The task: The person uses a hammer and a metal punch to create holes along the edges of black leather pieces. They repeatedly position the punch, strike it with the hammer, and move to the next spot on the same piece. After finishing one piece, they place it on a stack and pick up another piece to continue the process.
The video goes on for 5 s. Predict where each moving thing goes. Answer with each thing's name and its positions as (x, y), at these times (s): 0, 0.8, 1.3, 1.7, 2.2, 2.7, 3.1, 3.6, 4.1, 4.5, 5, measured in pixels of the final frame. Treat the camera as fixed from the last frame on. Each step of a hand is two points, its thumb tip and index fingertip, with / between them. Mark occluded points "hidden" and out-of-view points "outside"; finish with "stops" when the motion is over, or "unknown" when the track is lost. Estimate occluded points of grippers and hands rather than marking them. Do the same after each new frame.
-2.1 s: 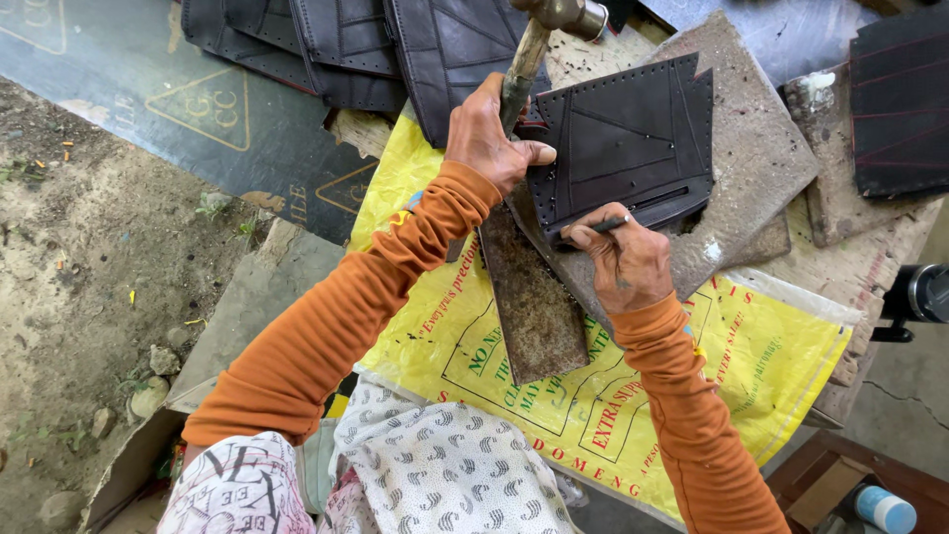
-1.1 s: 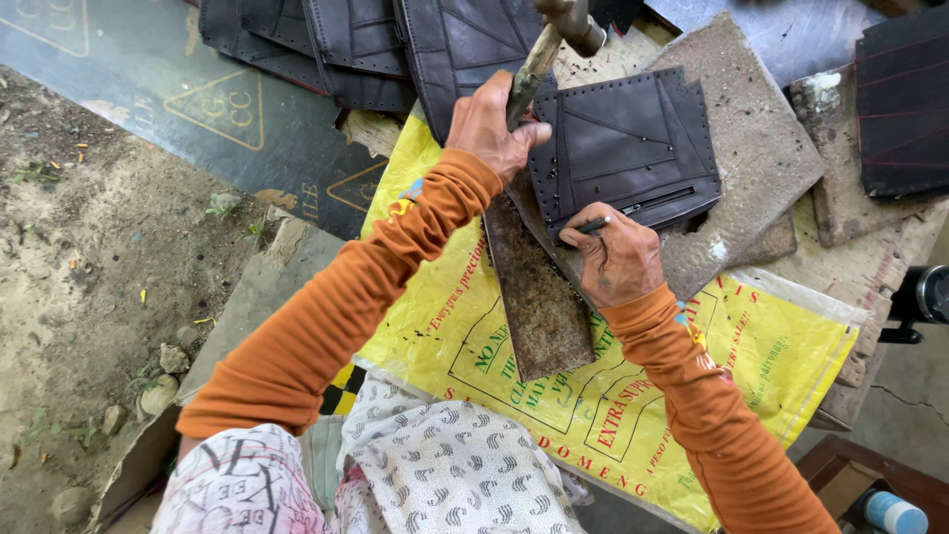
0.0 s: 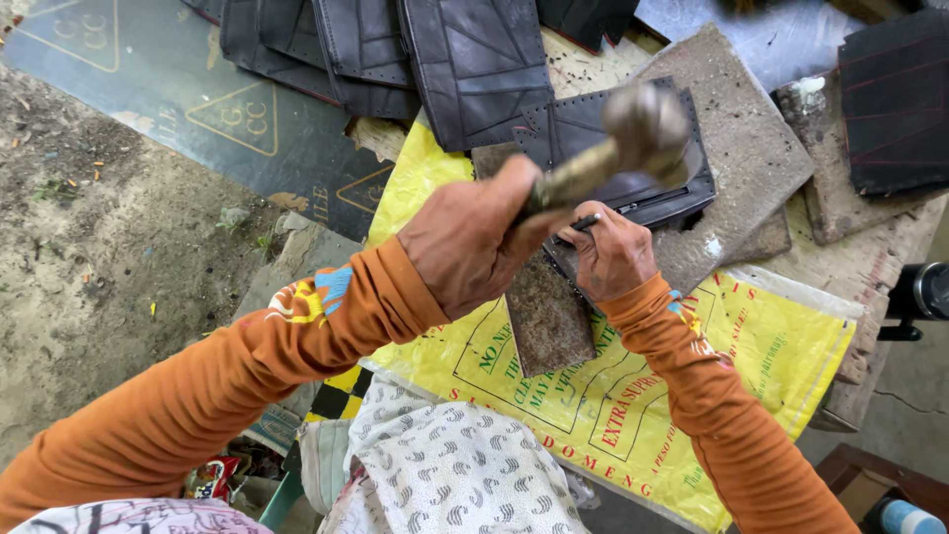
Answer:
wooden-handled hammer: (571, 175) (457, 224) (409, 222) stops
metal hole punch: (583, 224) (610, 205) (682, 259) (679, 281) (701, 287) (808, 305) (752, 305) hidden hidden hidden (558, 16)
black zippered leather piece: (611, 156) (611, 156) (656, 163) (646, 189) (721, 155) (718, 206) (693, 218) (736, 252) outside (483, 16) outside
left hand: (553, 229)/(518, 209) (461, 250)/(436, 237) (540, 202)/(583, 170) (533, 253)/(596, 208) (621, 196)/(674, 177) (617, 114)/(622, 35) (585, 189)/(602, 132) (644, 192)/(711, 85) (508, 25)/outside (361, 16)/outside (310, 7)/outside
right hand: (569, 226)/(577, 223) (594, 204)/(592, 222) (681, 250)/(666, 241) (673, 274)/(662, 263) (700, 281)/(692, 270) (791, 294)/(788, 283) (736, 294)/(737, 288) (773, 340)/(800, 308) (713, 67)/(711, 52) (531, 69)/(579, 54) (521, 27)/(527, 15)

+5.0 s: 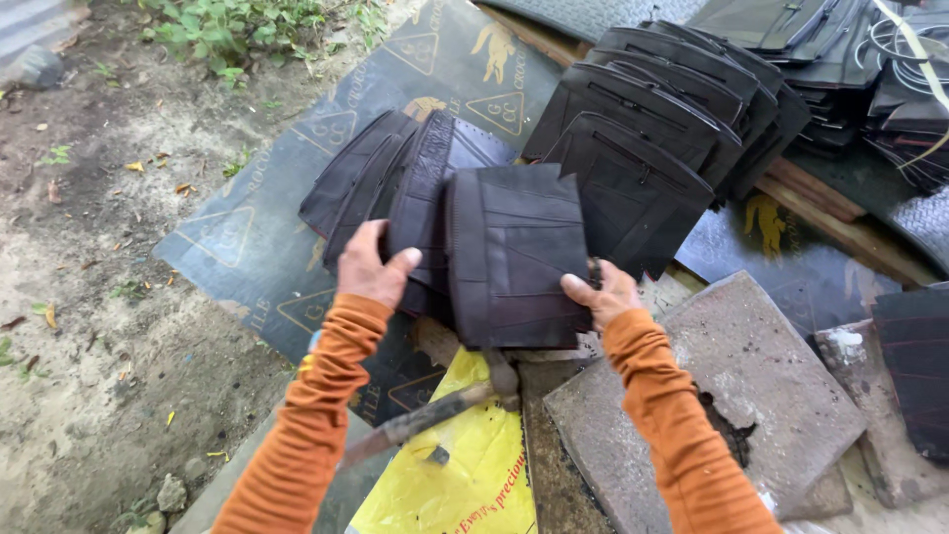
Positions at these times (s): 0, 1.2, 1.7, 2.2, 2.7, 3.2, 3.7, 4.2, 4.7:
metal hole punch: (595, 274) (713, 268) (720, 257) (818, 286) (831, 319) (823, 320) (871, 506) outside outside
black zippered leather piece: (516, 255) (467, 222) (501, 256) stops
black zippered leather piece: (630, 193) (630, 193) (633, 226) (737, 248) (733, 264) (726, 271) (728, 277) (707, 456) (695, 449)
stack of black leather pieces: (675, 116) (675, 116) (691, 140) (771, 156) (783, 182) (796, 218) (771, 241) stops
left hand: (412, 258)/(384, 228) (533, 329)/(543, 278) (621, 175)/(575, 106) (724, 194)/(664, 126) (686, 130)/(641, 105) (710, 145)/(684, 160) (709, 245)/(735, 208) (682, 405)/(671, 354) (641, 431)/(630, 388)
right hand: (565, 279)/(570, 268) (666, 266)/(715, 263) (674, 259)/(719, 246) (765, 281)/(829, 281) (784, 305)/(846, 312) (774, 304)/(831, 314) (840, 471)/(866, 481) outside outside

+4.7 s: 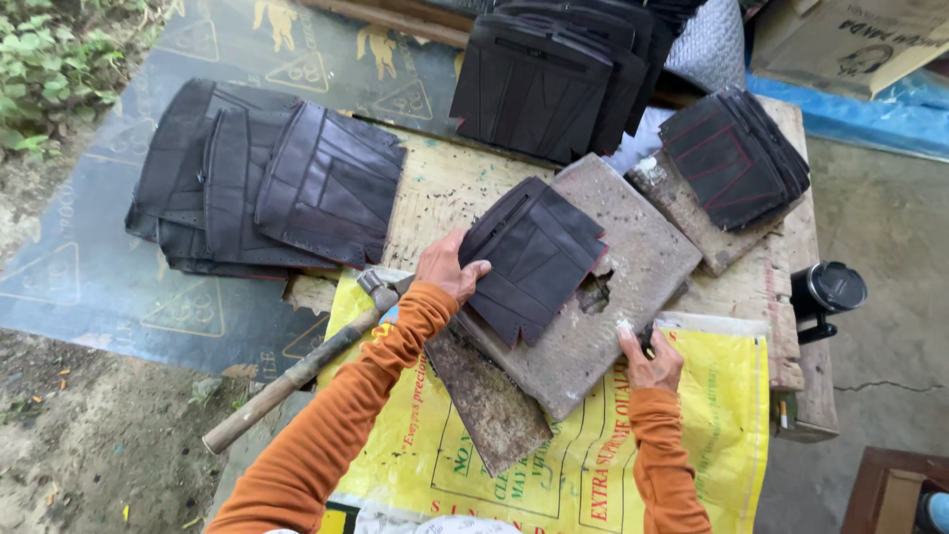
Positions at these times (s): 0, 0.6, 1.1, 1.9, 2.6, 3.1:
metal hole punch: (648, 340) (639, 337) (616, 325) (636, 315) (660, 324) (669, 319)
black zippered leather piece: (531, 260) (530, 262) (527, 271) stops
left hand: (486, 265)/(468, 236) (485, 273)/(465, 240) (461, 272)/(456, 246) (455, 298)/(458, 275) stops
right hand: (626, 334)/(636, 326) (615, 332)/(633, 319) (607, 320)/(603, 314) (646, 298)/(628, 301) (648, 316)/(651, 315) (658, 304)/(658, 314)

